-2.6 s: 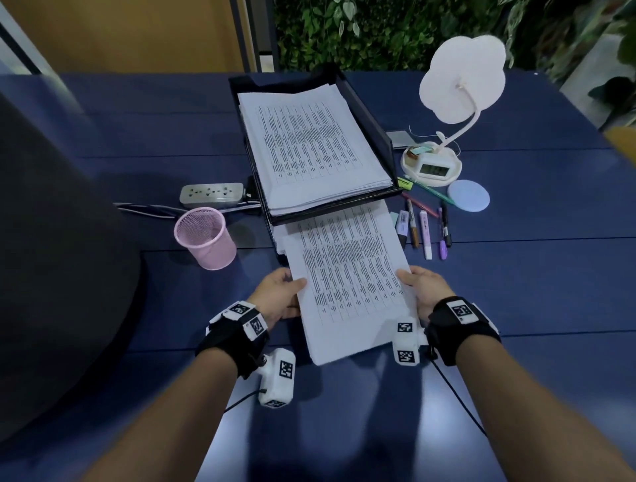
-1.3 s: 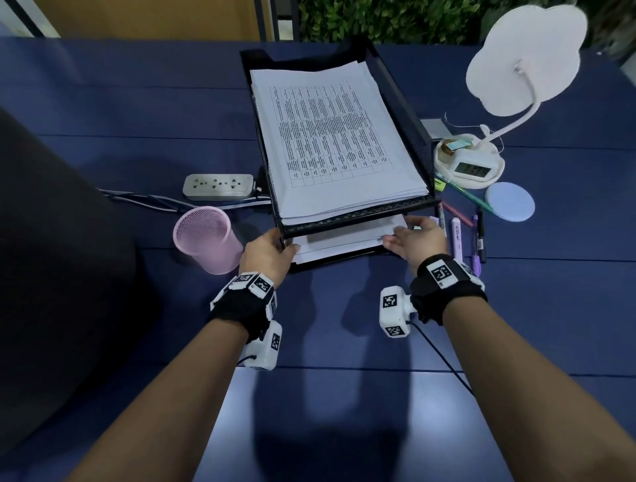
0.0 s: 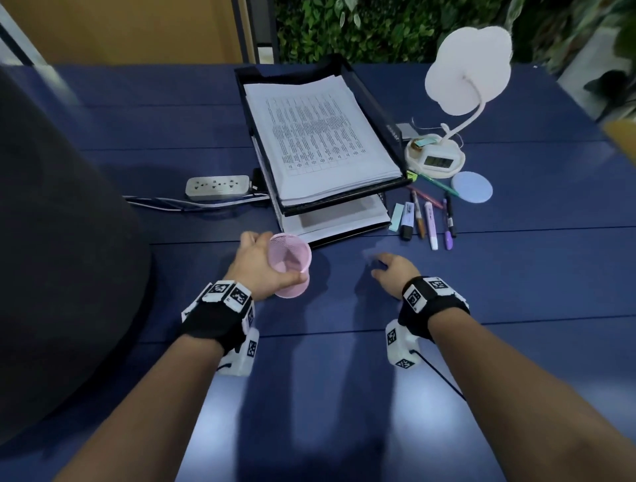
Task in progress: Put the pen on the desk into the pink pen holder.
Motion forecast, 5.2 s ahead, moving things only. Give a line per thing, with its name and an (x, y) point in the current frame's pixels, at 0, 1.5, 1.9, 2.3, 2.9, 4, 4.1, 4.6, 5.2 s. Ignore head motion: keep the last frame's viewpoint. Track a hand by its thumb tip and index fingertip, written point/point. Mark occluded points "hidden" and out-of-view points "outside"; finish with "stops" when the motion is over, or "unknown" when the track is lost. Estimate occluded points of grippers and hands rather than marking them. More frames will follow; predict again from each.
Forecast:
pink mesh pen holder: (289, 264) (365, 246) (373, 245) (381, 241) (382, 240) (387, 238) (387, 238) (382, 241) (378, 246)
lilac highlighter with black cap: (407, 220) (439, 204) (400, 215) (382, 225) (375, 233) (395, 239) (395, 238) (391, 242) (387, 247)
pale purple marker: (431, 225) (431, 225) (431, 225) (431, 225) (424, 224) (396, 230) (396, 230) (392, 232) (389, 236)
purple pen: (447, 229) (447, 229) (447, 229) (447, 229) (447, 229) (447, 229) (447, 229) (443, 232) (440, 197)
left hand: (307, 277)/(270, 234) (360, 231)/(346, 221) (353, 234)/(354, 237) (360, 230)/(361, 231) (364, 228)/(362, 229) (367, 226)/(367, 227) (368, 226)/(367, 226) (364, 229)/(363, 231) (359, 234)/(359, 236)
right hand: (374, 271)/(376, 255) (432, 204)/(430, 198) (396, 215)/(397, 208) (415, 221)/(409, 216) (434, 237)/(439, 231) (439, 218)/(427, 211) (443, 232)/(435, 225) (446, 253)/(442, 248) (433, 201)/(442, 196)

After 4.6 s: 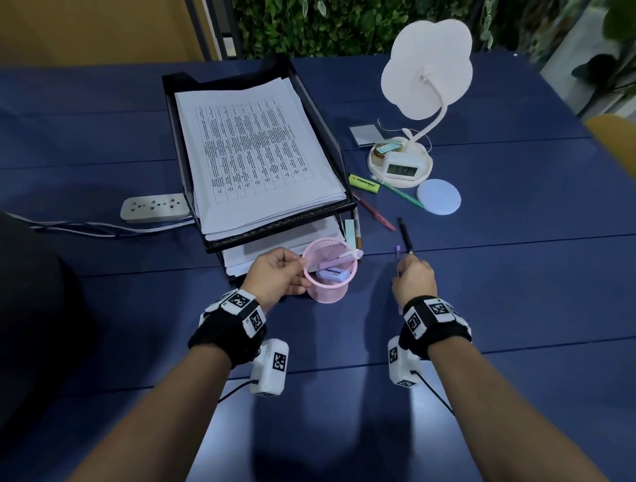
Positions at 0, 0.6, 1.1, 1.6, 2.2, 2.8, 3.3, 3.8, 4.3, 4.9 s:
pink mesh pen holder: (329, 269) (323, 277) (320, 279) (312, 271) (313, 270) (325, 280) (320, 284) (320, 279) (325, 268) (328, 266)
lilac highlighter with black cap: (333, 275) (327, 282) (323, 283) (316, 277) (317, 275) (327, 288) (322, 292) hidden hidden hidden
pale purple marker: (339, 260) (334, 267) (331, 271) (323, 263) (325, 262) (335, 279) (328, 284) (323, 284) (328, 274) (330, 271)
purple pen: (399, 254) (380, 248) (334, 273) (325, 246) (329, 249) (349, 295) (338, 307) (337, 289) (350, 263) (351, 260)
gray marker with brown cap: (358, 230) (358, 230) (358, 230) (352, 227) (370, 227) (358, 266) (354, 265) (326, 283) (338, 259) (342, 257)
black pen: (405, 237) (405, 237) (405, 237) (405, 237) (405, 237) (405, 237) (405, 237) (403, 236) (394, 253) (357, 228)
left hand: (306, 260)/(302, 263) (299, 266)/(296, 271) (296, 268)/(293, 271) (287, 262)/(284, 264) (288, 260)/(285, 262) (300, 271)/(297, 274) (296, 275)/(293, 278) (296, 268)/(293, 271) (301, 258)/(298, 260) (304, 256)/(304, 255)
right hand: (404, 277)/(401, 270) (379, 229)/(385, 225) (358, 253)/(343, 240) (361, 260)/(354, 252) (384, 254)/(379, 246) (365, 256)/(365, 260) (348, 252)/(349, 241) (412, 256)/(400, 250) (405, 271)/(408, 267) (354, 231)/(353, 224)

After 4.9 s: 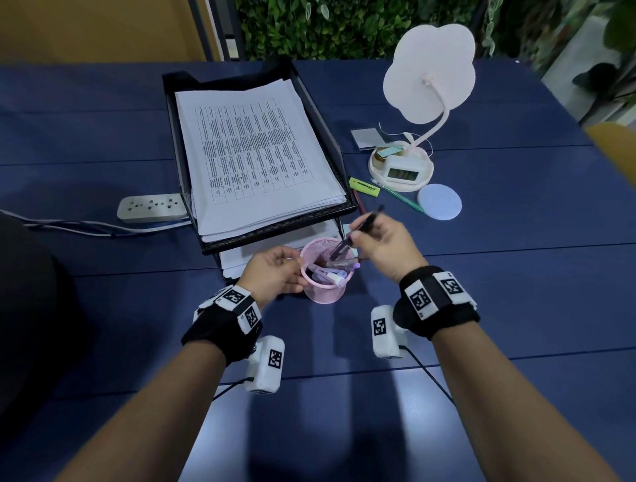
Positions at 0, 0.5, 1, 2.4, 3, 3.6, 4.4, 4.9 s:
pink mesh pen holder: (327, 270) (323, 268) (322, 267) (320, 290) (315, 279) (315, 274) (333, 268) (345, 259)
pale purple marker: (329, 275) (324, 275) (322, 275) (320, 296) (315, 285) (315, 281) (335, 274) (344, 267)
purple pen: (351, 266) (347, 268) (345, 270) (345, 288) (338, 278) (338, 274) (358, 266) (369, 263)
gray marker with brown cap: (341, 262) (339, 263) (338, 264) (337, 283) (333, 272) (332, 269) hidden hidden
black pen: (357, 233) (338, 253) (334, 253) (333, 279) (326, 266) (326, 260) (345, 257) (356, 251)
red pen: (360, 204) (361, 209) (375, 215) (356, 256) (334, 259) (333, 249) (354, 258) (373, 229)
small mint green case: (347, 231) (347, 231) (347, 231) (347, 231) (347, 231) (367, 252) (344, 240) (354, 236)
left hand: (303, 259)/(302, 258) (298, 259)/(298, 256) (298, 259)/(299, 256) (297, 279)/(295, 276) (291, 267)/(292, 265) (290, 263)/(290, 261) (310, 257)/(310, 255) (322, 250)/(322, 246)
right hand: (354, 235)/(352, 228) (380, 234)/(367, 229) (382, 248)/(372, 249) (346, 248)/(344, 247) (366, 252)/(350, 247) (378, 263)/(376, 255) (373, 211)/(361, 219) (399, 219)/(400, 218)

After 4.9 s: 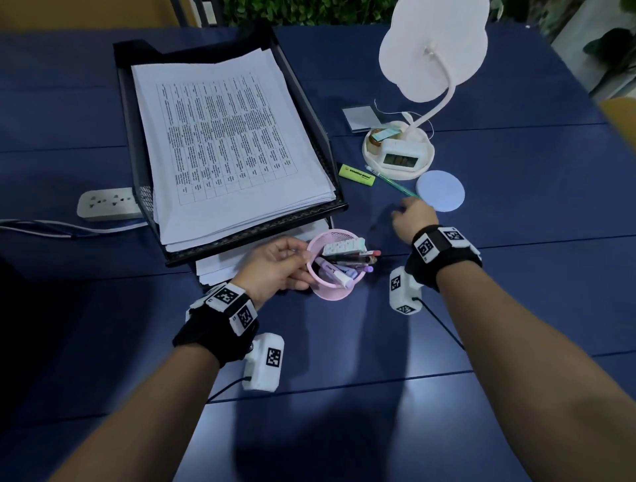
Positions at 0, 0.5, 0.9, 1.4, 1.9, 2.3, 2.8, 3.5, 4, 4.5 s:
pink mesh pen holder: (336, 264) (348, 257) (348, 261) (344, 264) (340, 265) (333, 267) (330, 265) (330, 266) (318, 291) (304, 306)
pale purple marker: (335, 273) (347, 267) (348, 269) (340, 272) (333, 275) (323, 277) (316, 275) (317, 276) (308, 301) (296, 316)
purple pen: (363, 268) (374, 264) (376, 263) (373, 265) (364, 275) (354, 279) (347, 283) (349, 282) (341, 299) hidden
black pen: (348, 258) (361, 253) (363, 254) hidden hidden hidden hidden hidden hidden hidden
red pen: (366, 254) (379, 250) (380, 249) (371, 256) (363, 263) (365, 263) (359, 267) (359, 265) (350, 282) hidden
small mint green case: (345, 246) (359, 239) (360, 243) (345, 249) (348, 251) (342, 253) (338, 250) (339, 253) (325, 282) (321, 298)
green pen: (395, 184) (387, 196) (431, 194) (358, 233) (343, 270) (335, 271) (330, 269) (331, 271) (319, 294) (309, 311)
yellow highlighter: (356, 175) (356, 175) (356, 175) (356, 175) (356, 175) (356, 175) (350, 177) (362, 207) (383, 233) (302, 291)
left hand: (310, 254)/(310, 250) (322, 247)/(323, 243) (323, 249)/(323, 246) (319, 253)/(319, 251) (316, 254)/(316, 251) (306, 258)/(305, 254) (303, 253)/(304, 248) (302, 256)/(306, 250) (290, 282)/(291, 277) (277, 295)/(278, 292)
right hand: (397, 213)/(398, 210) (406, 210)/(410, 211) (408, 212)/(411, 206) (358, 237)/(351, 228) (363, 230)/(354, 236) (372, 197)/(366, 200) (361, 195)/(366, 187) (372, 223)/(383, 225) (394, 221)/(393, 226) (316, 258)/(318, 274)

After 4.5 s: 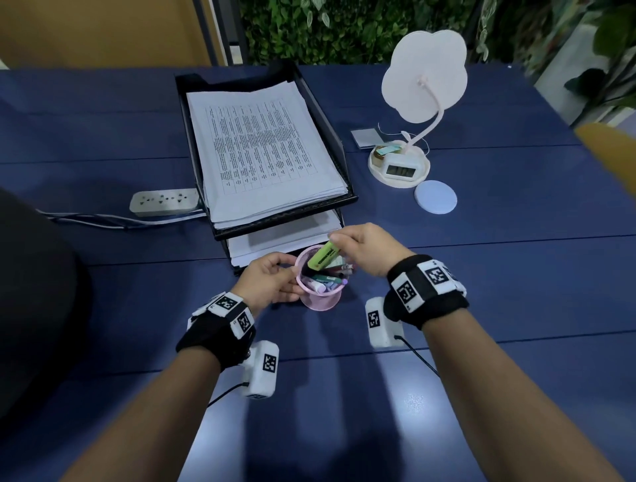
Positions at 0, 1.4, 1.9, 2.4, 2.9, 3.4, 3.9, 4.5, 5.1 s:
pink mesh pen holder: (321, 277) (314, 268) (315, 281) (302, 290) (300, 289) (304, 287) (335, 276) (375, 222) (373, 210)
pale purple marker: (314, 285) (302, 276) (305, 289) (293, 298) (296, 297) (304, 294) (334, 281) (368, 213) (365, 199)
red pen: hidden (336, 261) (340, 270) (329, 278) (331, 274) (333, 271) (368, 241) (403, 211) (399, 202)
small mint green case: (337, 261) (331, 252) (331, 263) (325, 265) (319, 266) (313, 267) (335, 263) (381, 208) (379, 196)
green pen: (326, 279) (318, 270) (319, 282) (306, 291) hidden hidden hidden hidden hidden
yellow highlighter: (322, 257) (320, 243) (319, 258) (305, 267) (289, 287) (287, 284) (322, 272) (365, 203) (364, 190)
translucent white pen: hidden (374, 224) (367, 212) (343, 256) (304, 276) (305, 275) hidden hidden hidden
left hand: (299, 268)/(300, 264) (291, 260)/(292, 255) (292, 274)/(292, 270) (279, 282)/(280, 279) (280, 295)/(282, 270) (293, 298)/(289, 266) (294, 302)/(287, 270) (293, 337)/(284, 279) (291, 338)/(283, 280)
right hand: (332, 236)/(333, 251) (382, 241)/(381, 244) (380, 231)/(369, 224) (356, 251)/(350, 242) (303, 272)/(302, 243) (315, 285)/(325, 257) (359, 271)/(357, 261) (388, 221)/(393, 219) (379, 211)/(387, 213)

